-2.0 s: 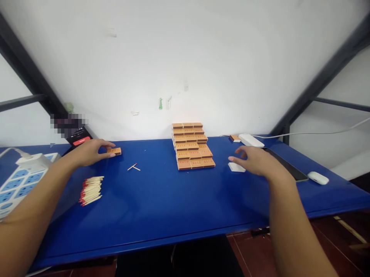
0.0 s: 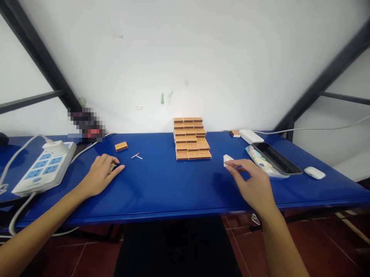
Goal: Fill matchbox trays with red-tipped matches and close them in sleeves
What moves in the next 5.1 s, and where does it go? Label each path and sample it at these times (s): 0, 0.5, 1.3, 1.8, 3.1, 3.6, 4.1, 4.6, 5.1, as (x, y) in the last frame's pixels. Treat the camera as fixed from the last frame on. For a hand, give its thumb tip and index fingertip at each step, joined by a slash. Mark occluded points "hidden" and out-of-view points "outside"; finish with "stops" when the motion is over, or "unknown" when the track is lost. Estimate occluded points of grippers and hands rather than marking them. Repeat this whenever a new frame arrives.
white matchbox tray: (228, 161) (223, 163) (155, 151) (152, 151) (161, 157) (158, 151) (158, 150) (158, 152) (159, 155)
pile of red-tipped matches: (112, 165) (160, 166) (163, 163) stops
left hand: (123, 167)/(118, 165) (168, 166)/(163, 167) (157, 151)/(162, 150) (153, 156)/(152, 147) (162, 165)/(160, 155) (160, 158)/(157, 149) (159, 157)/(157, 147) (160, 159)/(157, 148) (161, 163)/(159, 152)
right hand: (229, 167)/(225, 166) (224, 169)/(219, 169) (160, 154)/(157, 153) (164, 170)/(167, 165) (161, 155)/(162, 156) (164, 152)/(166, 152) (165, 150)/(166, 152) (164, 152)/(165, 154) (163, 156)/(165, 155)

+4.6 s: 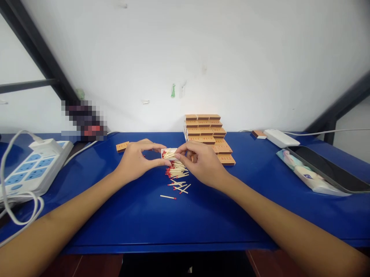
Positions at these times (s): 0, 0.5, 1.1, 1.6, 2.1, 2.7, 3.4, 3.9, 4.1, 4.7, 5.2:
white matchbox tray: (169, 154) (170, 157) (167, 151) (166, 152) (167, 154) (167, 154) (170, 157) (173, 160) (174, 161) (164, 147) (154, 141)
left hand: (172, 163)/(167, 149) (172, 168)/(169, 153) (169, 161)/(165, 148) (168, 161)/(165, 148) (168, 163)/(166, 150) (169, 163)/(166, 151) (173, 166)/(169, 153) (174, 171)/(172, 156) (175, 172)/(173, 156) (165, 154)/(160, 142) (156, 147)/(152, 137)
right hand: (177, 155)/(177, 157) (175, 159)/(177, 158) (176, 164)/(179, 164) (173, 174)/(175, 172) (171, 177)/(171, 173) (175, 163)/(177, 165) (179, 157)/(179, 157) (176, 158)/(176, 159) (175, 158)/(177, 159) (178, 180)/(188, 178) (183, 144)/(178, 145)

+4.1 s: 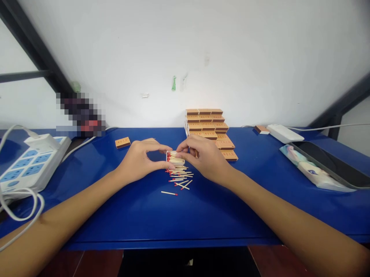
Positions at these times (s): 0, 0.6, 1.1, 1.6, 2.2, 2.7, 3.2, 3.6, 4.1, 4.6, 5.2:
white matchbox tray: (175, 157) (164, 142) (154, 136) (150, 137) (144, 133) (153, 139) (154, 140) (155, 142) stops
left hand: (176, 168)/(174, 152) (166, 150)/(160, 138) (156, 143)/(151, 133) (151, 143)/(147, 134) (146, 138)/(142, 129) (154, 146)/(151, 137) (156, 146)/(152, 137) (157, 148)/(153, 139) stops
right hand: (176, 154)/(178, 155) (179, 176)/(190, 175) (183, 140)/(179, 141) (176, 141)/(174, 143) (171, 146)/(173, 148) (155, 135)/(157, 137) (156, 137)/(158, 139) (159, 139)/(160, 141) (159, 139)/(160, 141) (156, 136)/(159, 139) (156, 140)/(157, 140)

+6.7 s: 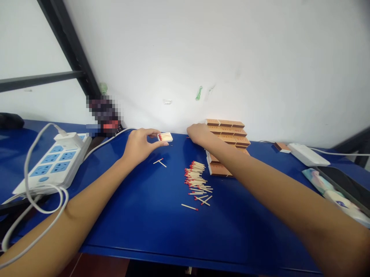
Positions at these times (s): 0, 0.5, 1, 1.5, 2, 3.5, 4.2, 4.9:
white matchbox tray: (165, 137) (161, 134) (160, 132) (167, 143) (177, 153) (193, 162) (199, 172) (199, 173)
pair of matches: (160, 162) (160, 162) (160, 162) (172, 164) (177, 151) hidden hidden hidden
left hand: (168, 143)/(162, 134) (165, 139)/(159, 132) (165, 136)/(158, 130) (170, 149)/(165, 141) (180, 162)/(176, 150) (192, 173)/(190, 158) (200, 181)/(197, 165) (201, 183)/(197, 167)

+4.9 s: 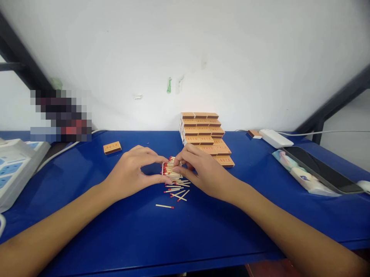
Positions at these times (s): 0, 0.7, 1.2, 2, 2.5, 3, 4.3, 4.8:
white matchbox tray: (171, 169) (172, 171) (172, 171) (165, 160) (162, 156) stops
small bunch of red-tipped matches: hidden hidden hidden (180, 195) (179, 196) (177, 191) (177, 194) (172, 193)
left hand: (173, 179)/(169, 163) (172, 183)/(170, 166) (171, 182)/(170, 165) (165, 170)/(162, 155) (165, 164)/(159, 152) (164, 166)/(158, 153) stops
right hand: (176, 167)/(177, 168) (175, 166)/(177, 167) (173, 172)/(176, 166) (179, 170)/(182, 170) (182, 197)/(188, 191) (184, 191)/(189, 193) (181, 194)/(184, 194) (175, 193)/(181, 191)

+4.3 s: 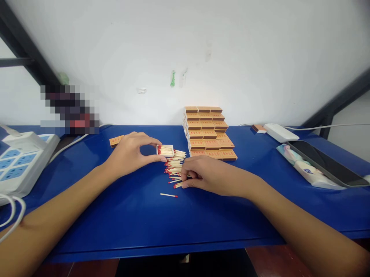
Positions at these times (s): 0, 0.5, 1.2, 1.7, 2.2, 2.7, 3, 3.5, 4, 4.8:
white matchbox tray: (165, 150) (165, 151) (166, 152) (173, 161) (175, 163) (173, 160) (170, 155) (171, 157) (172, 155) (169, 152)
single red-tipped match: (169, 195) (169, 195) (169, 195) (169, 195) (169, 195) (169, 195) (163, 197) (173, 152) hidden hidden
small bunch of red-tipped matches: (180, 185) (175, 183) (175, 184) (175, 159) (175, 162) hidden hidden hidden hidden hidden
left hand: (167, 159)/(162, 146) (166, 160)/(162, 147) (166, 160)/(162, 148) (174, 171)/(171, 157) (177, 174)/(173, 159) (175, 168)/(171, 156) (172, 161)/(166, 151) (173, 165)/(168, 152) (174, 165)/(169, 151) (170, 161)/(165, 149)
right hand: (183, 185)/(186, 185) (178, 183)/(183, 182) (177, 183)/(184, 185) (182, 159)/(184, 161) (179, 160)/(181, 162) (175, 166)/(178, 167) (165, 199)/(169, 200) (181, 153)/(171, 152) (175, 153)/(177, 155) (186, 177)/(191, 177)

